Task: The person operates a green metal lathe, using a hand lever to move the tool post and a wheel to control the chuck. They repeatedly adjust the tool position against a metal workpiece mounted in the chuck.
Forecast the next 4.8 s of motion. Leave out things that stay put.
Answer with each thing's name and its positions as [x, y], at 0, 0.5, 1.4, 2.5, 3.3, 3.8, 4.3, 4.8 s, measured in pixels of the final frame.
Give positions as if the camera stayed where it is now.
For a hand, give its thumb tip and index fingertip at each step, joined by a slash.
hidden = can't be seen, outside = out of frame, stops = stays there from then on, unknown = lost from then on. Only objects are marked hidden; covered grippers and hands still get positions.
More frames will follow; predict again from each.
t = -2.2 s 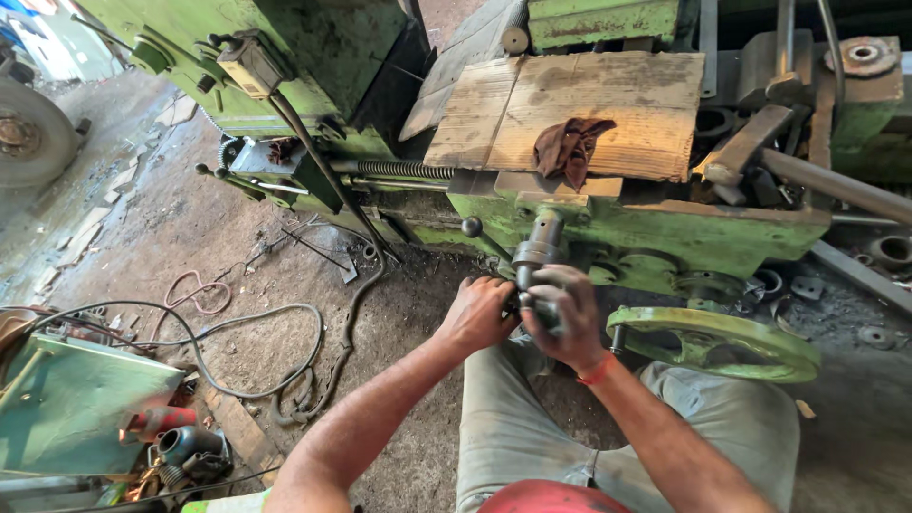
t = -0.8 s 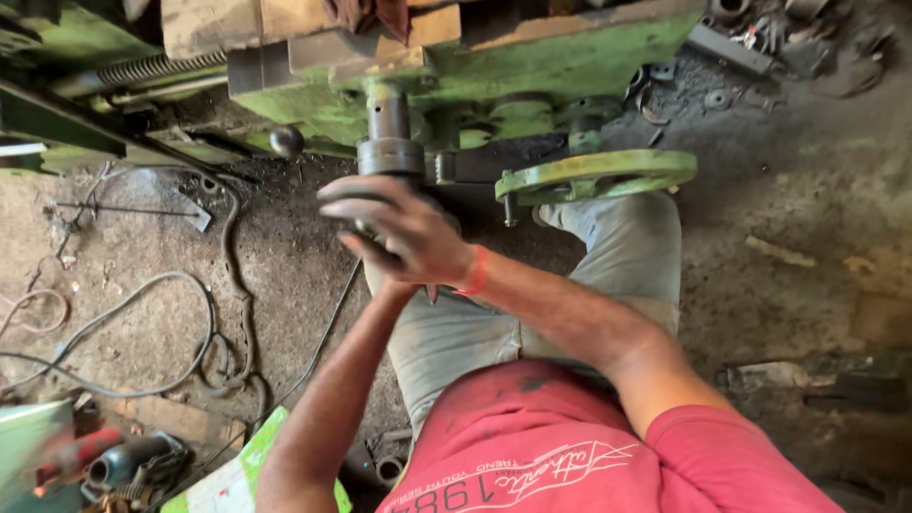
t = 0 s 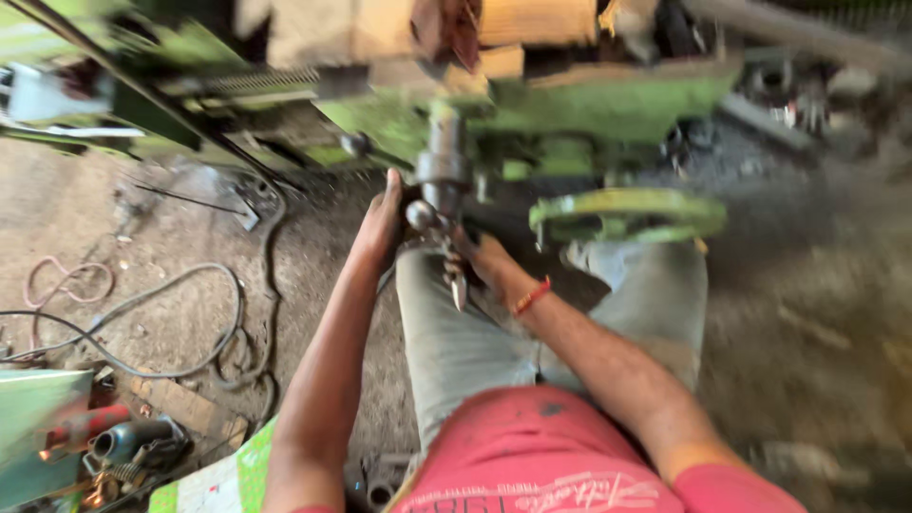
steel ball-ended crank handle: [442, 239] [449, 221] [434, 216] [436, 217] [393, 228] [415, 216] [425, 217] [436, 216]
left hand: [400, 175]/[429, 198] [432, 195]/[424, 195] [409, 186]/[432, 185] [429, 204]/[446, 196] [412, 249]/[428, 231] [379, 263]/[418, 215] [391, 232]/[380, 178] [426, 227]/[408, 224]
right hand: [456, 229]/[447, 244] [458, 214]/[473, 227] [444, 248]/[426, 207] [398, 216]/[417, 210] [389, 206]/[369, 190] [536, 213]/[546, 192] [548, 212]/[575, 194] [546, 214]/[572, 198]

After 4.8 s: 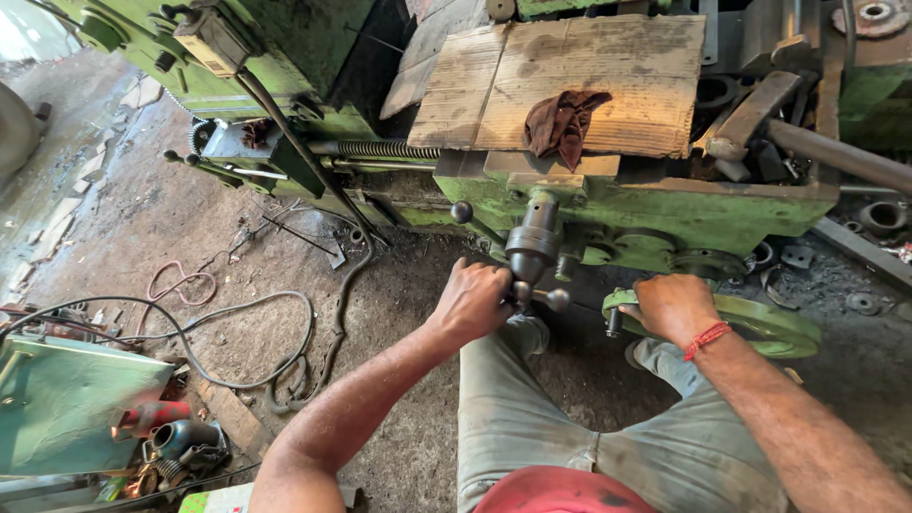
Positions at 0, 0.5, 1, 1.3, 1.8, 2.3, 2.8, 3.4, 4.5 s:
steel ball-ended crank handle: [522, 292] [522, 290] [522, 288] [522, 288] [521, 286] [517, 286] [520, 288] [529, 287] [535, 313]
left hand: [511, 300]/[495, 294] [525, 302]/[510, 294] [531, 300]/[522, 292] [536, 296]/[526, 291] [544, 294]/[538, 293] [550, 288]/[542, 291] [548, 277]/[544, 295] [542, 263]/[540, 289] [581, 323]/[571, 301]

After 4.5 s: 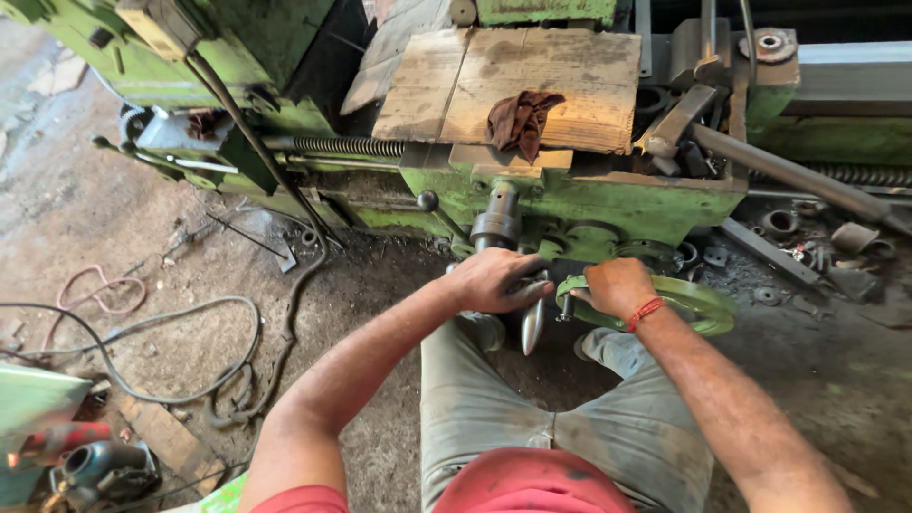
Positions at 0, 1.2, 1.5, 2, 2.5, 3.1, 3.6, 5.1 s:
steel ball-ended crank handle: [510, 288] [472, 265] [475, 269] [468, 266] [471, 269] [496, 267] stops
left hand: [554, 293]/[543, 275] [479, 239]/[487, 248] [498, 283]/[484, 272] [440, 287]/[470, 257] [434, 292]/[472, 264] [485, 288]/[469, 271] [499, 278]/[495, 276] [521, 259]/[522, 278]

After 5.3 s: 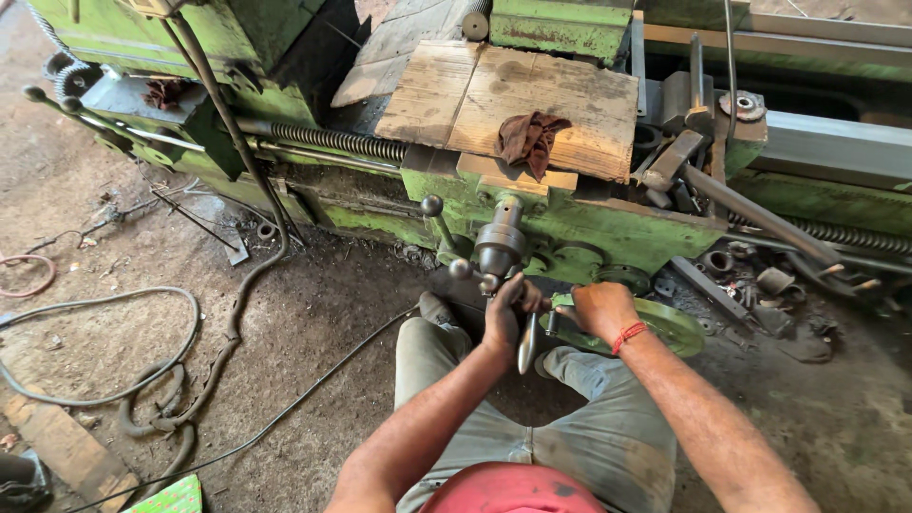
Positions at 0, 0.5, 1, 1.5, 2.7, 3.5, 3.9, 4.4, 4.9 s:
steel ball-ended crank handle: [496, 288] [501, 288] [505, 288] [509, 304] [485, 277] [478, 278] [479, 278] [481, 282] [495, 276]
left hand: [516, 275]/[519, 299] [521, 264]/[521, 291] [513, 258]/[517, 270] [552, 299]/[542, 319] [497, 281]/[491, 285] [477, 282]/[495, 287] [458, 284]/[490, 284] [447, 284]/[491, 283] [465, 277]/[466, 271]

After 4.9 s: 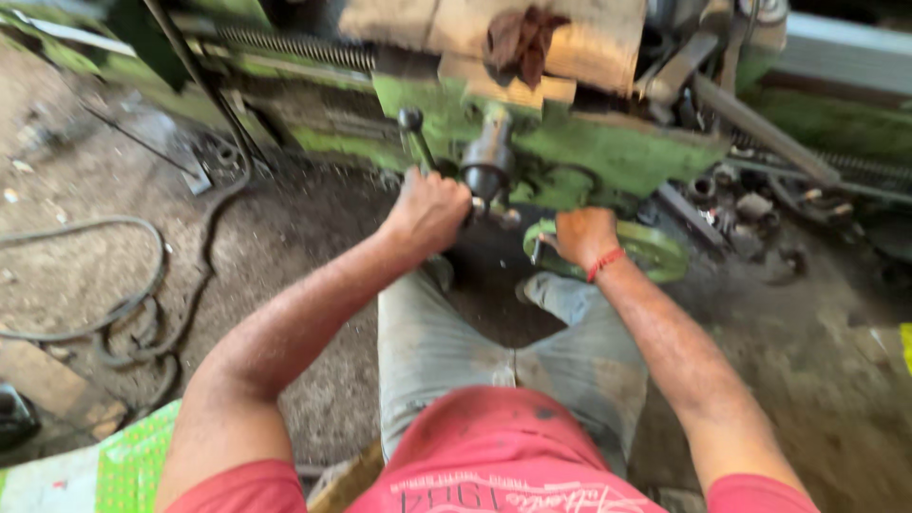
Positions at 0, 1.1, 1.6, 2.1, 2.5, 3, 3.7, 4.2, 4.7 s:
steel ball-ended crank handle: [475, 208] [516, 208] [506, 207] [504, 198] [502, 200] [497, 204] [497, 210] stops
left hand: [441, 210]/[443, 204] [500, 223]/[494, 214] [502, 224]/[498, 210] [509, 210]/[506, 208] [518, 208]/[514, 214] [521, 210]/[519, 217] [523, 203]/[520, 215] [526, 197]/[525, 217] [528, 196]/[531, 221]
right hand: [539, 240]/[566, 235] [561, 244]/[590, 234] [554, 243]/[577, 217] [559, 231]/[589, 227] [560, 235]/[587, 230] [558, 237]/[583, 232] stops

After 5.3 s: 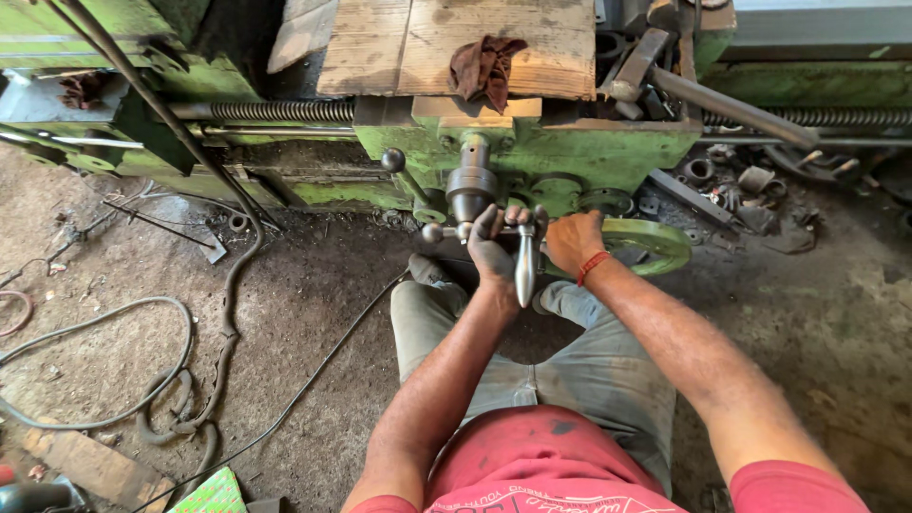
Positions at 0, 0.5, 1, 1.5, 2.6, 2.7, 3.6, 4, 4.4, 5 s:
steel ball-ended crank handle: [480, 231] [485, 231] [484, 234] [477, 229] [442, 235] [445, 233] [457, 232] [462, 233] [461, 231] [464, 226]
left hand: [490, 206]/[495, 228] [485, 201]/[492, 212] [510, 215]/[510, 234] [496, 228]/[480, 231] [412, 239]/[424, 244] [412, 242]/[436, 242] [437, 252]/[444, 220] [474, 252]/[441, 242] [472, 245]/[457, 239] [469, 237]/[467, 238]

